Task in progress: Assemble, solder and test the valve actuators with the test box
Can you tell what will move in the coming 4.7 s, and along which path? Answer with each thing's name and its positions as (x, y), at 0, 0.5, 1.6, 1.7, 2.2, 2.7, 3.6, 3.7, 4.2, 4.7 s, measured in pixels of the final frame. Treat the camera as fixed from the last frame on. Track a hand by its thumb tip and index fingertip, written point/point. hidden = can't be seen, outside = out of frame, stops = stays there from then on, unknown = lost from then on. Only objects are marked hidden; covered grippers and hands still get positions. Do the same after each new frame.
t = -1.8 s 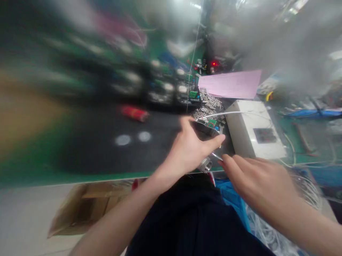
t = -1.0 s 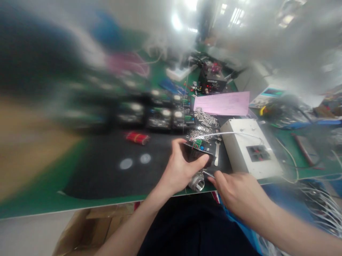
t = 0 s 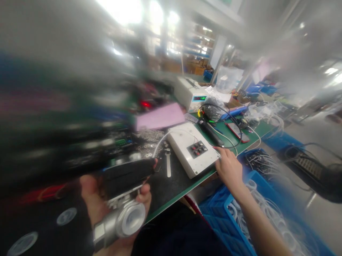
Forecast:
black valve actuator with steel ball valve and white cable: (126, 193) (151, 190) (159, 182) (137, 189) (131, 191) (125, 195) (121, 201) stops
left hand: (89, 176)/(133, 162) (110, 184)/(164, 162) (101, 199)/(122, 176) (110, 204)/(119, 180) (120, 195)/(121, 188) (122, 199)/(111, 190) (86, 213)/(89, 204) (86, 213)/(89, 205) (84, 215)/(89, 206) (87, 234)/(86, 225)
right hand: (222, 158)/(219, 148) (149, 231)/(161, 193) (153, 208)/(167, 171) (149, 207)/(155, 174) (144, 213)/(135, 191) (136, 223)/(127, 210) (158, 156)/(154, 154) (157, 155)/(153, 154) (153, 154)/(155, 155) (155, 172)/(159, 171)

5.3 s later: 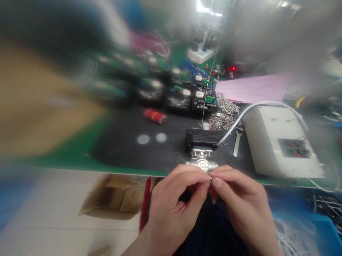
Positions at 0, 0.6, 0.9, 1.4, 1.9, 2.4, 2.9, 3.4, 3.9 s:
left hand: (204, 186)/(209, 184) (193, 164)/(190, 159) (192, 160)/(195, 159) (190, 157)/(194, 156) (188, 158)/(197, 156) (180, 158)/(191, 152) (176, 154)/(179, 150) (175, 154)/(180, 148) (210, 192)/(213, 184)
right hand: (213, 185)/(211, 182) (220, 168)/(219, 161) (215, 160)/(211, 161) (214, 158)/(209, 160) (218, 161)/(210, 157) (220, 160)/(210, 157) (233, 146)/(227, 138) (229, 131)/(226, 131) (227, 175)/(222, 177)

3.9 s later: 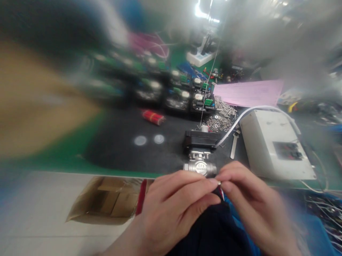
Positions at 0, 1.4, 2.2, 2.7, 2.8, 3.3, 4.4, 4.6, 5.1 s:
left hand: (209, 195)/(212, 187) (188, 164)/(196, 161) (186, 163)/(195, 161) (185, 165)/(194, 161) (183, 166)/(193, 162) (181, 167)/(193, 163) stops
right hand: (225, 177)/(221, 179) (208, 159)/(210, 160) (208, 159)/(209, 162) (209, 158)/(208, 163) (209, 158)/(207, 163) (209, 157)/(207, 164) (210, 158)/(210, 164) (211, 158)/(210, 164) (207, 157)/(209, 162)

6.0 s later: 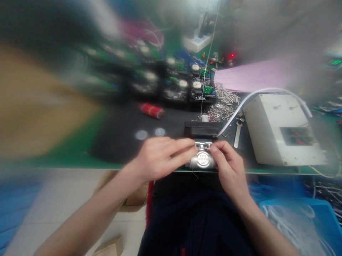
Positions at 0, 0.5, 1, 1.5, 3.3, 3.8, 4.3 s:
steel combination wrench: hidden hidden hidden hidden (317, 168) outside hidden
left hand: (185, 156)/(196, 152) (189, 163)/(187, 143) (206, 178)/(198, 154) (207, 176)/(196, 152) unknown
right hand: (212, 147)/(210, 155) (213, 146)/(210, 155) (214, 145)/(210, 155) (214, 145)/(209, 155) (315, 162)/(313, 159) outside unknown

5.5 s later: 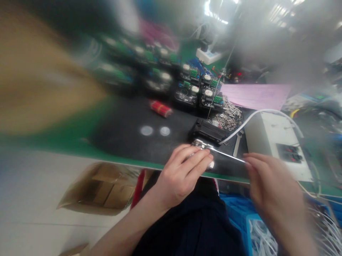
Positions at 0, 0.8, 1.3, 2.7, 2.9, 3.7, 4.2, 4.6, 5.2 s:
steel combination wrench: (235, 158) (219, 156) (220, 151) (220, 155) (218, 152) (205, 140) (192, 130) (214, 138) (197, 130)
left hand: (201, 168)/(213, 158) (211, 171)/(210, 154) (210, 156)/(193, 127) (200, 149)/(196, 123) (199, 147)/(192, 122) (194, 145)/(194, 148) (205, 162)/(199, 147) (209, 166)/(201, 147) (203, 164)/(200, 147)
right hand: (245, 167)/(241, 163) (222, 161)/(223, 167) (240, 161)/(230, 156) (223, 158)/(231, 168) (224, 157)/(231, 163) unknown

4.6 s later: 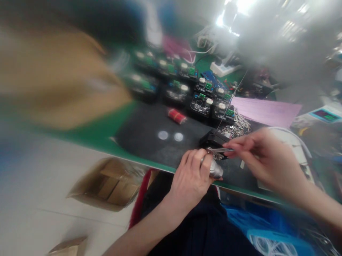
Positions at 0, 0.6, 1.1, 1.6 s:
steel combination wrench: (227, 149) (214, 142) (215, 145) (229, 143)
right hand: (234, 148)/(244, 149) (215, 131)/(213, 125) (216, 141)/(216, 139) (230, 140)/(230, 136)

